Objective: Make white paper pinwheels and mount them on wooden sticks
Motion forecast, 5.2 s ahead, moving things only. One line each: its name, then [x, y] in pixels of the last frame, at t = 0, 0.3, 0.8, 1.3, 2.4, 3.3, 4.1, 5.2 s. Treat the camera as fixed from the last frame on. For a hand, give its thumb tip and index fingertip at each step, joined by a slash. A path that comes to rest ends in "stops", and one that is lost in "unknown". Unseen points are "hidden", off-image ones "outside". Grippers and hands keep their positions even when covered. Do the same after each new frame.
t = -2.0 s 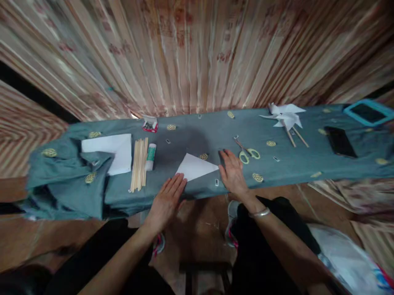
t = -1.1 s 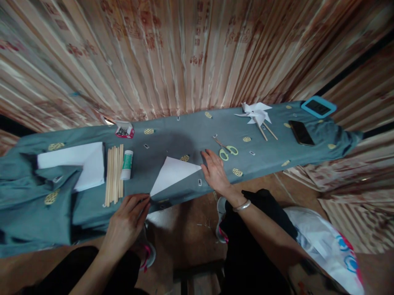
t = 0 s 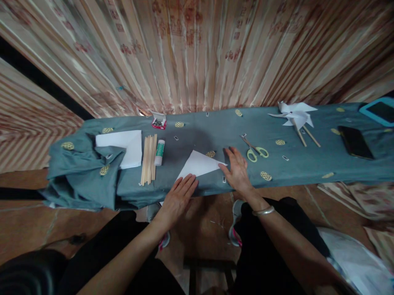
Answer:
creased white paper square: [201, 165] [201, 165] [199, 165] [200, 167] [200, 166] [198, 159] [188, 142] [186, 144]
green-handled scissors: [253, 148] [253, 148] [253, 148] [253, 148] [253, 148] [251, 147] [225, 158] [217, 176]
left hand: [189, 197]/[199, 182] [184, 192]/[189, 186] [187, 182]/[183, 162] [191, 178]/[188, 162] [190, 164]/[190, 158] [186, 167]/[182, 147] [178, 152]/[178, 142] [177, 154]/[176, 142]
right hand: [221, 162]/[226, 149] [229, 161]/[229, 150] [210, 168]/[211, 156] [215, 167]/[214, 165] [221, 164]/[216, 166] [241, 153]/[239, 146] [229, 165]/[228, 158] [215, 186]/[208, 178]

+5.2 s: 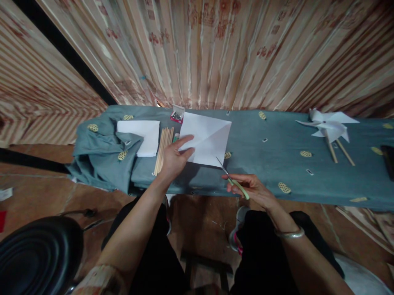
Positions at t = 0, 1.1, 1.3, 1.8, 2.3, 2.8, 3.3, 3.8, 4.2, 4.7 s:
creased white paper square: [204, 140] [204, 141] [204, 141] [208, 144] [208, 143] [212, 146] [214, 148] [215, 149] stops
left hand: [193, 149]/[194, 137] [193, 150]/[193, 139] [193, 151]/[193, 139] [197, 153]/[197, 141] [197, 153]/[196, 141] [201, 156]/[200, 144] [203, 158]/[203, 146] [204, 159]/[203, 147] stops
right hand: [229, 189]/[222, 179] [227, 191]/[221, 181] [227, 191]/[220, 181] [227, 190]/[221, 181] [227, 190]/[220, 180] [227, 189]/[221, 182] [225, 188]/[223, 187] [225, 188]/[224, 188] [225, 189]/[224, 189] [225, 188]/[222, 186]

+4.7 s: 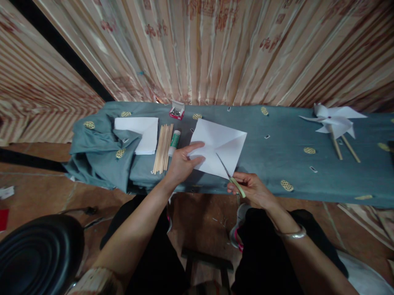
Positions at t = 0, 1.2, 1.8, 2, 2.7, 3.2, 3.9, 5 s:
creased white paper square: [216, 148] [217, 160] [220, 170] [218, 167] [229, 136] [217, 132] [199, 126] [201, 127]
green-handled scissors: [231, 177] [277, 157] [249, 161] [249, 159] [261, 141] [247, 141] [222, 171] [221, 170]
left hand: [205, 158]/[205, 145] [204, 164]/[200, 133] [211, 171]/[209, 143] [209, 166]/[205, 141] [209, 152]/[208, 138] [222, 152]/[217, 149] [203, 139]/[195, 128] [204, 141]/[200, 135]
right hand: [226, 187]/[223, 185] [264, 164]/[263, 156] [241, 173]/[239, 163] [241, 169]/[240, 160] [244, 145]/[250, 143] [232, 144]/[237, 145] [220, 180]/[213, 178] [216, 179]/[212, 177]

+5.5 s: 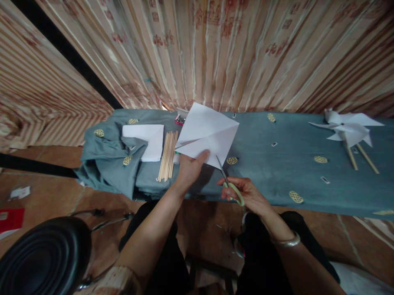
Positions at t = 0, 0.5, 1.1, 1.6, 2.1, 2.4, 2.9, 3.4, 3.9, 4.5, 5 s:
creased white paper square: [207, 136] [206, 136] [211, 139] [215, 143] [214, 142] [218, 145] [217, 145] [218, 146] [217, 145] [214, 157] [229, 175]
green-handled scissors: [227, 179] [226, 180] [227, 179] [229, 180] [230, 179] [230, 179] [231, 178] [231, 178] [230, 180] [276, 164] [264, 164]
left hand: [209, 151]/[204, 142] [209, 151]/[203, 142] [212, 154]/[208, 148] [215, 157]/[211, 149] [215, 158]/[211, 151] [218, 162]/[214, 156] [218, 162]/[214, 154] [219, 163]/[216, 156] [218, 162]/[213, 152] [211, 170]/[208, 160] [224, 184]/[223, 179]

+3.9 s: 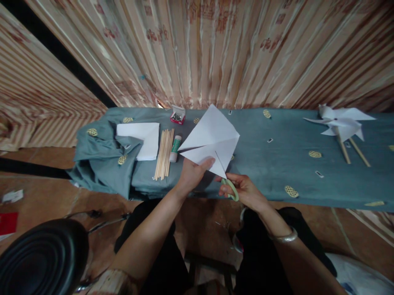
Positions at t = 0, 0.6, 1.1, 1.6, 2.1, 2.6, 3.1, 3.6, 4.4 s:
creased white paper square: [212, 142] [209, 154] [225, 172] [226, 149] [206, 140] [204, 140] [206, 143] stops
green-handled scissors: [226, 177] [271, 160] [259, 160] [262, 153] [241, 169] [229, 184] stops
left hand: [214, 159]/[209, 149] [207, 167]/[204, 157] [220, 181]/[219, 176] [236, 170]/[232, 162] [211, 155]/[203, 144] [209, 154]/[199, 142] [210, 157]/[202, 143] stops
right hand: [216, 191]/[215, 184] [259, 165]/[255, 159] [244, 170]/[246, 160] [244, 154]/[251, 153] [233, 172]/[228, 171] [226, 196]/[223, 193] [226, 199]/[221, 194] stops

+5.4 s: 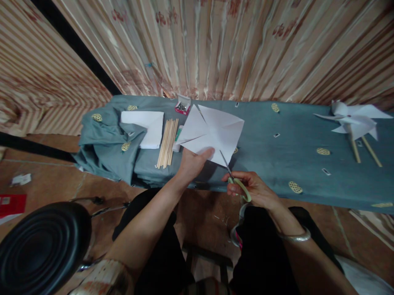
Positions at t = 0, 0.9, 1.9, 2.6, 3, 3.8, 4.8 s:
creased white paper square: [211, 134] [212, 135] [213, 137] [216, 138] [219, 141] [221, 143] [204, 136]
green-handled scissors: [231, 175] [232, 175] [231, 174] [232, 173] [233, 173] [234, 173] [236, 183]
left hand: [214, 149]/[208, 136] [214, 150]/[209, 138] [216, 152]/[213, 144] [219, 154]/[215, 145] [220, 157]/[216, 146] [222, 158]/[218, 148] [210, 148]/[204, 137]
right hand: [225, 191]/[223, 185] [225, 193]/[224, 183] [224, 189]/[223, 183] [224, 186]/[223, 182] [224, 186]/[224, 181] [225, 185]/[225, 182] [232, 197]/[231, 192]

